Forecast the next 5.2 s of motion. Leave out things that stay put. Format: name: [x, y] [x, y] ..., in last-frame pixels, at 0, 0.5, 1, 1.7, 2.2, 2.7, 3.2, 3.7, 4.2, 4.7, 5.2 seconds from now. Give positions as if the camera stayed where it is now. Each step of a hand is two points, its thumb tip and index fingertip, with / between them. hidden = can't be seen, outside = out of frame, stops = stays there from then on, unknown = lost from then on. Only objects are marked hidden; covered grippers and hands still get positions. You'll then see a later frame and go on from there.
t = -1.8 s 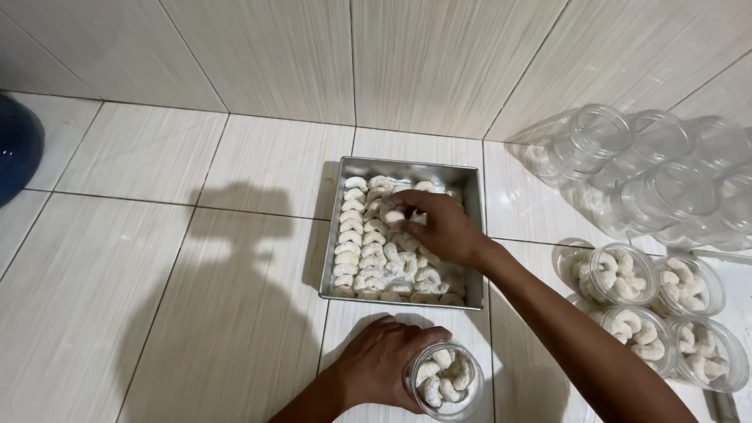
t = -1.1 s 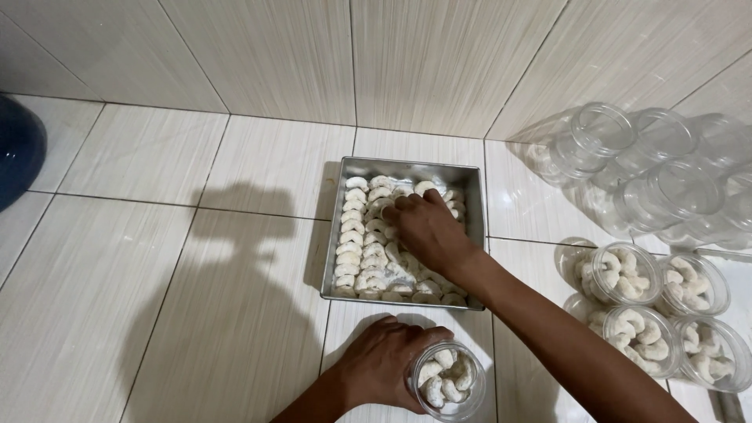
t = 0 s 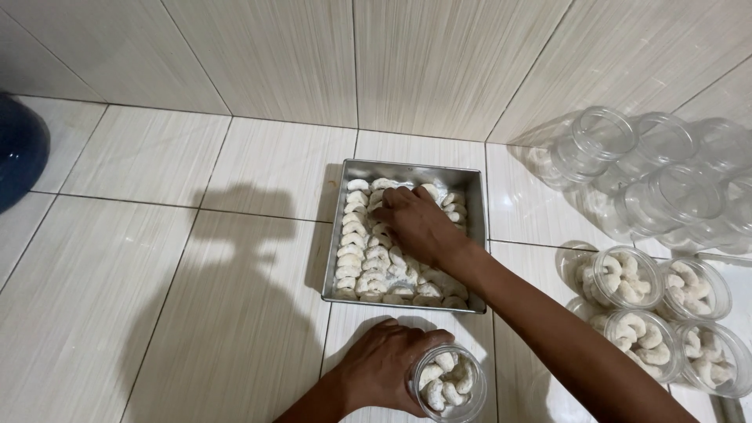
powdered crescent cookie: hidden hidden hidden [410, 239] [437, 239] [490, 398] hidden hidden hidden hidden hidden
right hand: [398, 226]/[373, 216] [363, 226]/[347, 222] [379, 234]/[365, 233] [415, 251]/[411, 236] [441, 244]/[429, 227] [483, 409]/[486, 388] [461, 379]/[466, 385] [472, 391]/[478, 375] [464, 377]/[474, 370] [469, 380]/[474, 363] [480, 382]/[479, 375]

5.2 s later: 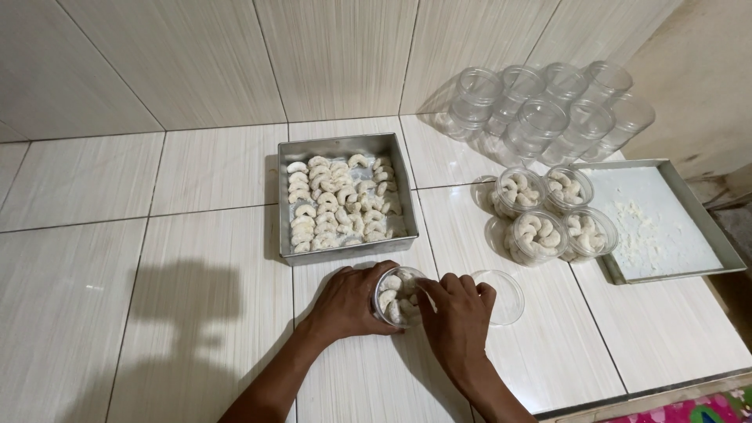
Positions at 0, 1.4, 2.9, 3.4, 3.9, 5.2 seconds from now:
right hand: [424, 289]/[422, 284] [417, 290]/[414, 278] [413, 288]/[407, 274] [414, 290]/[414, 272] [423, 294]/[424, 299] [425, 292]/[423, 294]

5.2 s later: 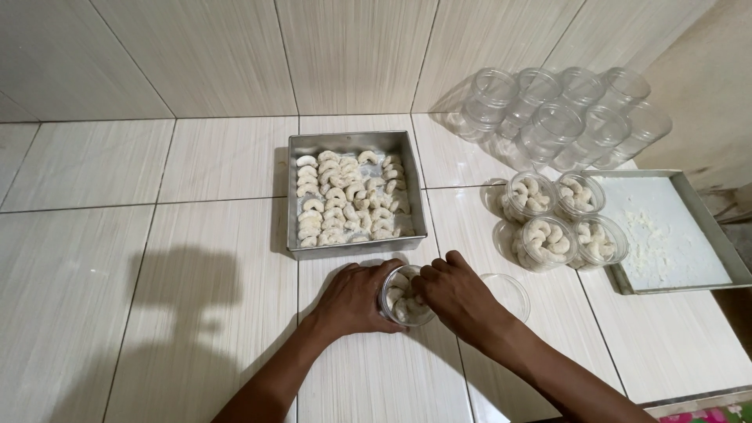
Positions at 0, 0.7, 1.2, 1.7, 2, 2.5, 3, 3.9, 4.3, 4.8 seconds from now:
right hand: [432, 294]/[429, 295] [434, 290]/[428, 297] [422, 284]/[431, 294] [424, 294]/[421, 289] [419, 308]/[423, 305] [418, 309]/[416, 307] [423, 306]/[421, 316] [419, 305]/[412, 295] [436, 265]/[430, 249] [432, 269]/[429, 248]

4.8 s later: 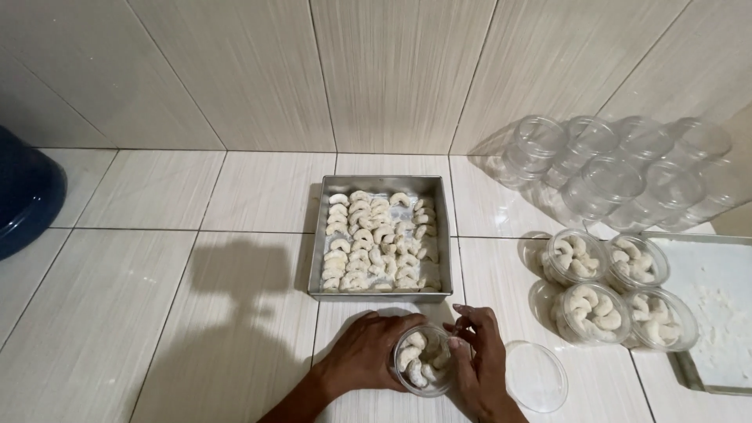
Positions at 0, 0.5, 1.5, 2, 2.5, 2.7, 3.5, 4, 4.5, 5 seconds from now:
powdered crescent cookie: [337, 228] [337, 228] [337, 228] [337, 228] [337, 228] [337, 228] hidden hidden hidden [435, 346]
right hand: [456, 334]/[456, 309] [448, 335]/[455, 310] [449, 328]/[456, 307] [446, 330]/[457, 307] [444, 332]/[452, 308] [445, 331]/[449, 313] [354, 227]/[345, 222] [347, 224]/[336, 229] [348, 223]/[341, 225] [439, 358]/[439, 336]

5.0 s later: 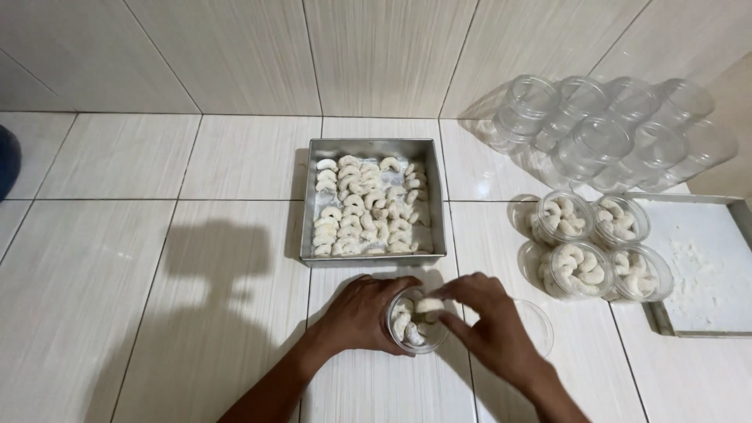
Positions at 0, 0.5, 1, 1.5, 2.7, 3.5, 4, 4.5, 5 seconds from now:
right hand: [433, 317]/[432, 296] [416, 325]/[410, 322] [418, 329]/[415, 334] [426, 330]/[415, 331] [418, 323]/[410, 319] [457, 258]/[460, 235] [449, 268]/[442, 247] [449, 264]/[441, 245] [454, 273]/[450, 256]

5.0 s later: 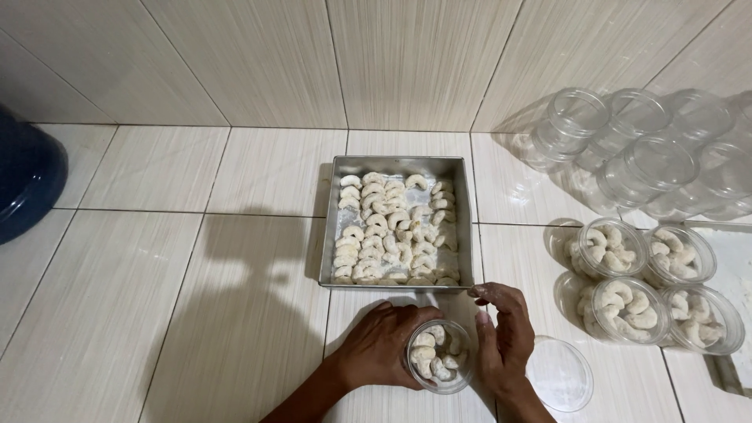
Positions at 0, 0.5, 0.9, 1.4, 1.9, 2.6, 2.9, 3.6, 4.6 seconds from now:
powdered crescent cookie: [349, 203] [349, 203] [349, 203] [349, 203] [356, 208] [368, 214] [373, 217] [463, 333] [440, 375]
right hand: [484, 313]/[480, 293] [481, 318]/[475, 297] [481, 315]/[477, 297] [381, 216]/[370, 208] [358, 199]/[349, 198] [367, 217]/[361, 213] [374, 231]/[371, 214] [468, 347]/[460, 327] [446, 374]/[456, 371]

